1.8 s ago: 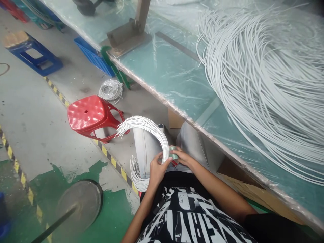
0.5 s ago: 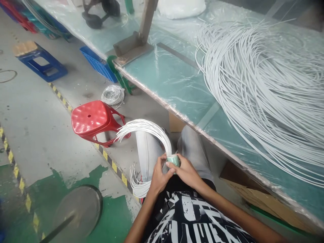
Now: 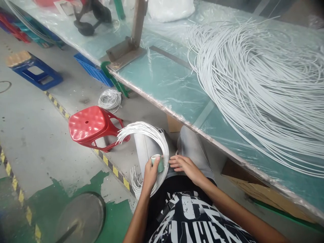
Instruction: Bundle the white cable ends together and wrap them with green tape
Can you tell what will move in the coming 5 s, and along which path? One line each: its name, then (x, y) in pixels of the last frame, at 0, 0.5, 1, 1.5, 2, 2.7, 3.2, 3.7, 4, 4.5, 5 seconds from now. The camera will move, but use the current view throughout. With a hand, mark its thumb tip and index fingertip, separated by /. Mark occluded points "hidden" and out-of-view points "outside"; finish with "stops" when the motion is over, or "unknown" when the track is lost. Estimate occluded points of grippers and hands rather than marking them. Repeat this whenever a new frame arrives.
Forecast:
curved white cable bundle: (166, 157) (165, 157) (166, 156) (166, 157) (170, 157) (168, 153) (169, 154) (168, 155) (165, 154) (171, 147) (172, 147)
green tape roll: (157, 163) (148, 161) (157, 155) (171, 158) (184, 160) (185, 166) (190, 171) (177, 169) (178, 169) (182, 168) (183, 172)
left hand: (159, 157)/(162, 157) (152, 153)/(154, 159) (163, 153)/(159, 155) (168, 154)/(171, 157) (175, 164)/(171, 161) (172, 160)/(172, 157) (173, 159)/(173, 157) (167, 164)/(166, 158) (165, 159)/(168, 157) (176, 147)/(175, 156) (176, 146)/(175, 151)
right hand: (174, 155)/(169, 159) (164, 159)/(161, 159) (165, 162)/(164, 161) (169, 158)/(166, 157) (181, 158)/(180, 158) (183, 167)/(180, 159) (187, 170)/(182, 163) (173, 165)/(172, 164) (174, 166)/(171, 163) (178, 166)/(176, 162) (179, 178)/(177, 172)

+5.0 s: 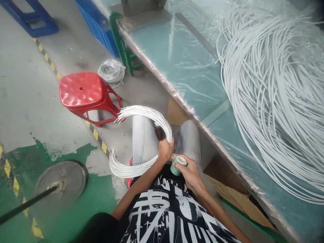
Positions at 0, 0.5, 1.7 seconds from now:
green tape roll: (178, 165) (230, 168) (245, 111)
left hand: (173, 137)/(171, 142) (167, 129)/(170, 141) (167, 122)/(169, 131)
right hand: (173, 170)/(171, 164) (223, 170)/(225, 157) (173, 137)/(167, 121)

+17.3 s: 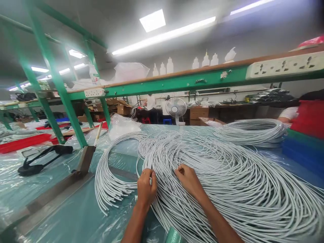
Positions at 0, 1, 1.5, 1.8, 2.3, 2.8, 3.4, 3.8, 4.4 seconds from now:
few loose white cables: (151, 177) (147, 182) (173, 171) (152, 186) (156, 180) (147, 185) (148, 182) (141, 191) (142, 189)
left hand: (154, 172)/(155, 176) (144, 166)/(148, 173) (164, 175)/(170, 183) (148, 168)/(155, 168) (157, 177)/(154, 167) (142, 169)/(151, 166) (144, 170)/(152, 171) (142, 168)/(143, 162) (145, 168)/(148, 165)
right hand: (176, 169)/(178, 175) (160, 196)/(161, 201) (198, 148)/(184, 151) (200, 144)/(195, 152) (155, 164)/(153, 175) (144, 177)/(140, 178) (145, 179)/(143, 172) (171, 166)/(172, 166) (173, 170)/(177, 175)

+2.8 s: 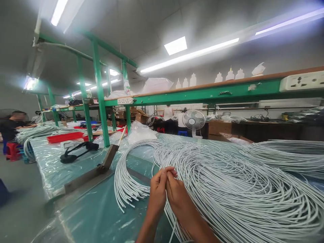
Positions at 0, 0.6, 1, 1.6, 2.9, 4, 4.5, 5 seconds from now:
few loose white cables: (167, 186) (167, 184) (160, 191) (161, 190) (161, 189) (155, 195) (171, 184) (180, 176)
left hand: (165, 168)/(172, 168) (166, 169)/(173, 173) (163, 168)/(163, 164) (166, 168)/(167, 168) (161, 167)/(163, 171) (154, 166)/(154, 172) (176, 175)/(173, 183) (178, 178)/(181, 188)
right hand: (165, 176)/(160, 178) (165, 180)/(162, 174) (190, 175)/(191, 175) (192, 180)/(196, 187) (201, 161)/(199, 161) (174, 228)/(177, 237) (181, 163)/(180, 171) (201, 154)/(199, 157)

